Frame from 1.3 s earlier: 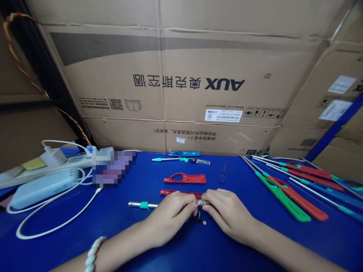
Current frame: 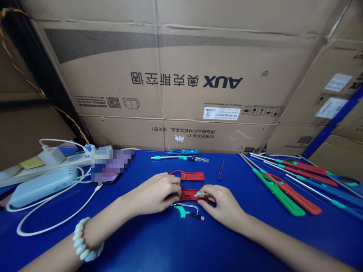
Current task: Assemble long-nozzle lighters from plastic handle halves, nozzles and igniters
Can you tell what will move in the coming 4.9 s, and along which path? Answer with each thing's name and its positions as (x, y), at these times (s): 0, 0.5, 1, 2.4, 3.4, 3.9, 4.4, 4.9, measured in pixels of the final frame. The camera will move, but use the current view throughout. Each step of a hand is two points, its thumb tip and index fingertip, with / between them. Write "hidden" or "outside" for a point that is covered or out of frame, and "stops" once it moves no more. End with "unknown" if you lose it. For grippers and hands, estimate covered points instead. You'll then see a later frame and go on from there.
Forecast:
metal nozzle with teal collar and wired igniter: (159, 204) (159, 204) (159, 204) (159, 204) (144, 204) stops
small clear gas tank: (204, 196) (207, 189) (208, 188) (209, 189) (202, 197) stops
red plastic handle base half: (187, 195) (187, 188) (188, 189) (190, 190) (188, 187) stops
left hand: (178, 196)/(179, 202) (175, 188)/(174, 191) (179, 189)/(178, 193) (183, 192)/(186, 197) (190, 193)/(189, 201) (189, 196)/(189, 204) (191, 199)/(189, 208) (192, 197)/(190, 205)
right hand: (201, 200)/(201, 200) (201, 194)/(203, 197) (201, 190)/(206, 191) (202, 190)/(206, 190) (198, 200)/(196, 197) (199, 200)/(196, 198) (198, 204)/(196, 203) (198, 202)/(197, 201)

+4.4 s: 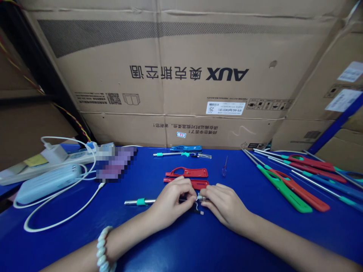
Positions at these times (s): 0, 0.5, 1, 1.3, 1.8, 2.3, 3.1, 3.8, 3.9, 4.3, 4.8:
metal nozzle with teal collar and wired igniter: (148, 201) (148, 202) (147, 201) (146, 202) (147, 202) (143, 202) (158, 205) (158, 202) (157, 199) (158, 182) (155, 187)
small clear gas tank: (205, 199) (206, 196) (206, 197) (205, 198) (205, 199) (206, 197) (207, 195) (210, 196) (209, 194) (211, 183) (205, 192)
left hand: (195, 195)/(194, 205) (196, 193)/(194, 201) (195, 194)/(192, 204) (194, 195)/(193, 204) (193, 195)/(193, 204) (190, 187)/(194, 193) (163, 203)/(169, 209) (169, 199)/(175, 206) (170, 195)/(176, 203) (171, 182)/(179, 184) (172, 184)/(181, 191)
right hand: (203, 201)/(200, 200) (203, 199)/(201, 198) (203, 199)/(202, 199) (203, 201)/(202, 201) (202, 201)/(202, 202) (201, 199)/(201, 198) (204, 198)/(203, 199) (205, 200)/(207, 199) (206, 197)/(207, 196) (208, 186)/(206, 186) (203, 192)/(202, 194)

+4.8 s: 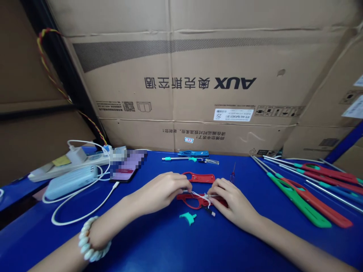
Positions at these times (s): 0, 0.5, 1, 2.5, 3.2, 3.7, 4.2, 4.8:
metal nozzle with teal collar and wired igniter: (167, 190) (169, 191) (167, 194) (161, 199) (159, 199) stops
left hand: (181, 187)/(190, 195) (179, 188)/(185, 197) (178, 192)/(182, 200) (187, 199)/(193, 203) (190, 201)/(194, 204) (192, 204)/(200, 203) stops

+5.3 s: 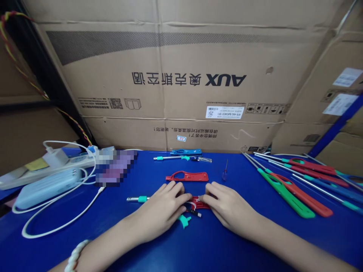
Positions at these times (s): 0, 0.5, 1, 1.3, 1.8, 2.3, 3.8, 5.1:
teal plastic trigger: (184, 221) (184, 221) (184, 221) (184, 221) (184, 221) (183, 221) (186, 212) (192, 205)
left hand: (185, 206)/(195, 201) (181, 201)/(190, 205) (178, 199)/(182, 208) (178, 200)/(184, 208) (179, 204)/(186, 211) (178, 222)/(184, 220) (184, 210)/(185, 213) (188, 201)/(194, 204)
right hand: (209, 200)/(204, 203) (214, 203)/(207, 207) (209, 205)/(195, 203) (207, 203)/(195, 203) (213, 206)/(197, 206) (207, 209)/(203, 210) (207, 209)/(205, 214) (203, 206)/(205, 213)

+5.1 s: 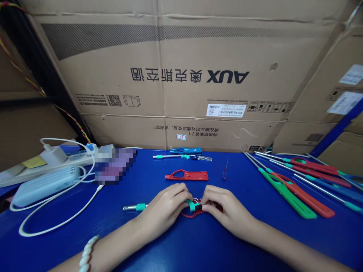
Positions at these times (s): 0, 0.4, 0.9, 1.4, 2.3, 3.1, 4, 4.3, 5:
left hand: (188, 201)/(194, 204) (185, 199)/(196, 200) (185, 200)/(194, 204) (184, 203)/(192, 205) (193, 205)/(191, 209) (188, 208)/(187, 205) (178, 195)/(185, 201) (180, 198)/(185, 204) (178, 192)/(183, 195)
right hand: (203, 206)/(204, 213) (205, 204)/(205, 212) (204, 206)/(205, 214) (203, 208)/(204, 212) (204, 206)/(206, 215) (208, 210)/(199, 209) (207, 205)/(198, 208) (208, 205)/(201, 209) (215, 182)/(207, 181)

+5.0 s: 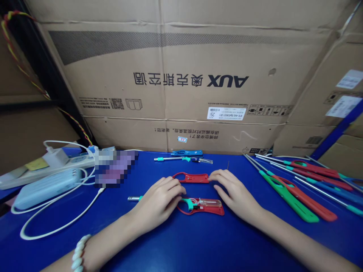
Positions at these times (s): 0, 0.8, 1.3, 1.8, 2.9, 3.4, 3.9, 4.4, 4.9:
red plastic handle cover half: (190, 178) (192, 181) (192, 184) (193, 184) (196, 201) (196, 203) (197, 204) (197, 204) (198, 209)
left hand: (179, 195)/(185, 198) (172, 186)/(181, 183) (173, 187)/(176, 191) (178, 186)/(180, 190) (176, 197)/(182, 201) (176, 198)/(178, 198) (177, 199)/(180, 198) (175, 201)/(177, 202) (177, 205)/(180, 206)
right hand: (216, 184)/(208, 184) (213, 189)/(209, 192) (216, 187)/(208, 191) (218, 185)/(211, 188) (207, 207)/(201, 195) (207, 209)/(201, 200) (207, 209)/(202, 203) (207, 209)/(201, 201) (208, 219)/(207, 208)

